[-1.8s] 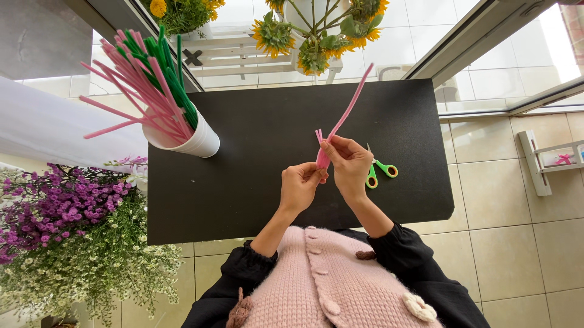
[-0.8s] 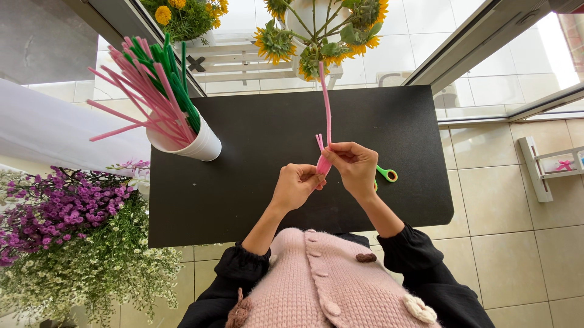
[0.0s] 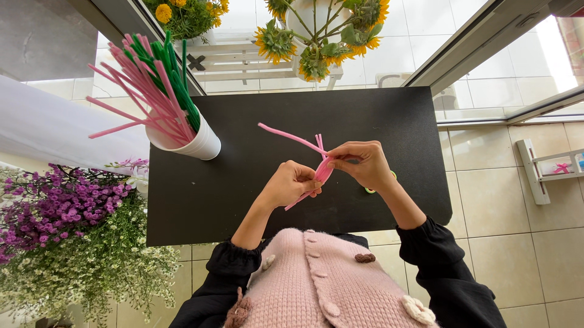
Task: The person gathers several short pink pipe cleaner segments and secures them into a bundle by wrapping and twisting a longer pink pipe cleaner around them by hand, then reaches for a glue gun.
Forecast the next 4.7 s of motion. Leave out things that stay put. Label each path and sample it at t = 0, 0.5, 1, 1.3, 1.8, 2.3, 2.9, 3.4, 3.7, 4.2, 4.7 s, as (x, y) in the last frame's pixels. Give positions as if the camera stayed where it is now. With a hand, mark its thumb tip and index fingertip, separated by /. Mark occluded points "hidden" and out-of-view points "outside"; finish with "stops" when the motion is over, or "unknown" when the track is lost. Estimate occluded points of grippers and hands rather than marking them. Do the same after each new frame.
pink pipe cleaner petal bundle: (323, 170) (322, 172) (319, 172) (318, 169) (319, 163) (320, 168) (314, 157) (312, 155) (315, 154) (320, 147) (319, 148)
left hand: (320, 185)/(324, 187) (317, 186)/(321, 188) (312, 184)/(317, 187) (311, 176)/(317, 176) (303, 172)/(302, 164) (268, 127)/(252, 104) (312, 158)/(317, 155) (310, 157)/(313, 158) (314, 157)/(314, 152) (307, 154)/(306, 145) (316, 157)/(310, 146)
right hand: (328, 162)/(327, 155) (329, 167)/(325, 157) (326, 172)/(321, 161) (326, 168)/(322, 159) (332, 157)/(332, 150) (330, 159)/(324, 154) (312, 154)/(316, 136) (313, 157)/(317, 147) (317, 155)/(321, 143) (327, 148)/(331, 146) (323, 146)/(326, 144)

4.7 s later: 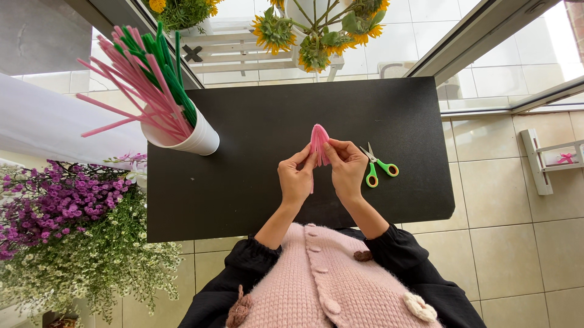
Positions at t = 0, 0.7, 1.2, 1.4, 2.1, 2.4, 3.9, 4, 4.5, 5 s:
pink pipe cleaner petal bundle: (319, 144) (316, 141) (315, 139) (314, 140) (315, 140) (314, 140) (310, 143) (310, 144) (312, 160) (314, 175)
left hand: (317, 153)/(310, 142) (324, 149)/(314, 141) (323, 147)/(315, 140) (324, 149)/(317, 143) (327, 150)/(319, 141) (327, 151)/(318, 141) (322, 153)/(313, 149) (319, 153)/(312, 148) (303, 147)/(302, 145) (318, 171)/(320, 169)
right hand: (324, 142)/(327, 140) (322, 146)/(326, 139) (320, 148)/(325, 140) (321, 149)/(326, 143) (326, 151)/(329, 144) (325, 152)/(331, 146) (315, 163)/(318, 154) (317, 163)/(320, 155) (326, 170)/(325, 162) (328, 174)/(324, 171)

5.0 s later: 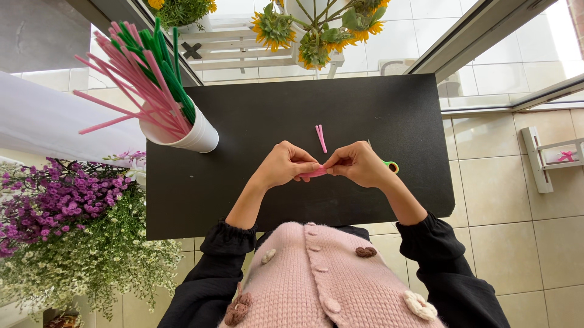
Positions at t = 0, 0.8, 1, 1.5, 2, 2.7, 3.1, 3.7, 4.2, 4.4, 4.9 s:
pink pipe cleaner petal bundle: (314, 172) (311, 138) (310, 136) (313, 170) (314, 176) (321, 166) (320, 165) (320, 163) (326, 173) (328, 178) (326, 162)
left hand: (318, 167)/(320, 166) (322, 154)/(316, 142) (319, 151)/(312, 138) (314, 158)/(320, 156) (328, 168)/(332, 178) (324, 168)/(329, 173) (322, 167)/(329, 172) (319, 165)/(327, 169) (325, 175)/(330, 184) (325, 180)/(333, 186) (326, 164)/(332, 170)
right hand: (329, 171)/(324, 168) (320, 157)/(322, 151) (317, 158)/(319, 153) (328, 170)/(324, 166) (332, 169)/(330, 170) (333, 166)/(337, 161) (332, 167)/(335, 164) (348, 160)/(336, 163) (346, 159)/(338, 166) (344, 164)/(338, 172) (328, 165)/(330, 167)

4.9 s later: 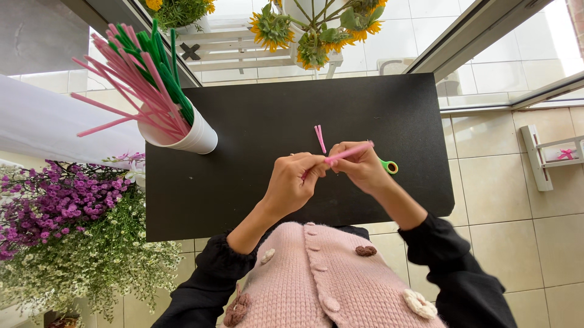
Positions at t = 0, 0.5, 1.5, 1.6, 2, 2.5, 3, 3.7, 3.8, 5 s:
pink pipe cleaner petal bundle: (325, 162) (317, 153) (315, 160) (310, 158) (315, 167) (322, 184) (311, 162) (323, 188) (320, 182) (317, 179)
left hand: (326, 165)/(332, 170) (315, 153)/(316, 158) (316, 163)/(318, 168) (311, 157)/(314, 163) (310, 168)/(312, 174) (318, 184)/(323, 187) (306, 163)/(309, 167) (318, 188)/(322, 192) (317, 184)/(321, 187) (312, 182)/(314, 183)
right hand: (328, 165)/(329, 167) (325, 158)/(324, 162) (318, 165)/(321, 169) (317, 162)/(318, 166) (322, 165)/(320, 168) (319, 183)/(322, 185) (316, 166)/(316, 167) (320, 185)/(321, 188) (318, 182)/(320, 183) (318, 173)/(317, 176)

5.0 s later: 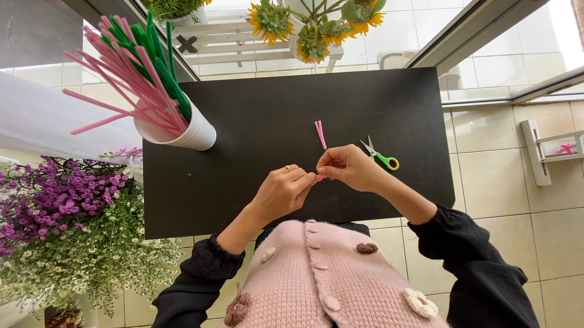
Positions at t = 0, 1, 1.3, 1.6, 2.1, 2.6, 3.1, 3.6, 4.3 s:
pink pipe cleaner petal bundle: (318, 178) (306, 130) (305, 125) (303, 123) (294, 119) (291, 121) (297, 130) (290, 125) (288, 133)
left hand: (313, 180)/(314, 181) (302, 131)/(305, 133) (300, 125)/(301, 128) (298, 125)/(298, 128) (295, 121)/(299, 123) (291, 121)/(296, 125) (293, 133)/(295, 134) (292, 126)/(294, 131) (293, 135)/(296, 139)
right hand: (319, 171)/(318, 174) (310, 129)/(309, 132) (310, 124)/(308, 129) (308, 122)/(308, 128) (304, 124)/(305, 120) (300, 119)/(306, 121) (302, 125)/(306, 130) (300, 123)/(300, 126) (297, 133)/(300, 135)

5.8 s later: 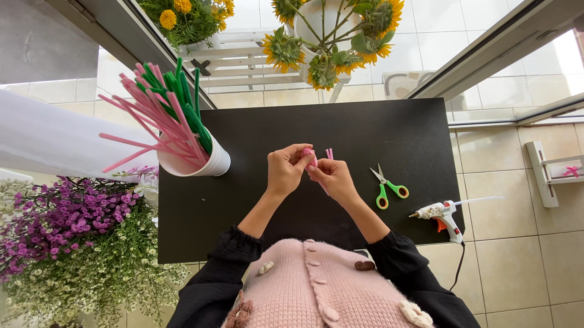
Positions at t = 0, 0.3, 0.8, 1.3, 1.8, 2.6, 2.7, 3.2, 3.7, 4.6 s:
pink pipe cleaner petal bundle: (310, 159) (319, 155) (330, 158) (349, 149) (331, 161) (325, 165) stops
left hand: (313, 153)/(313, 146) (314, 152)/(312, 142) (326, 177)/(327, 174) (318, 214)/(323, 195) (330, 177)/(331, 178) (324, 179)/(327, 184) stops
right hand: (308, 166)/(308, 170) (312, 158)/(314, 167) (314, 165)/(320, 169) (330, 155)/(335, 159) (319, 170)/(323, 176) (320, 162)/(324, 161) (322, 160)/(325, 157) (337, 148)/(328, 147) (328, 158)/(326, 157) (319, 181)/(318, 171)

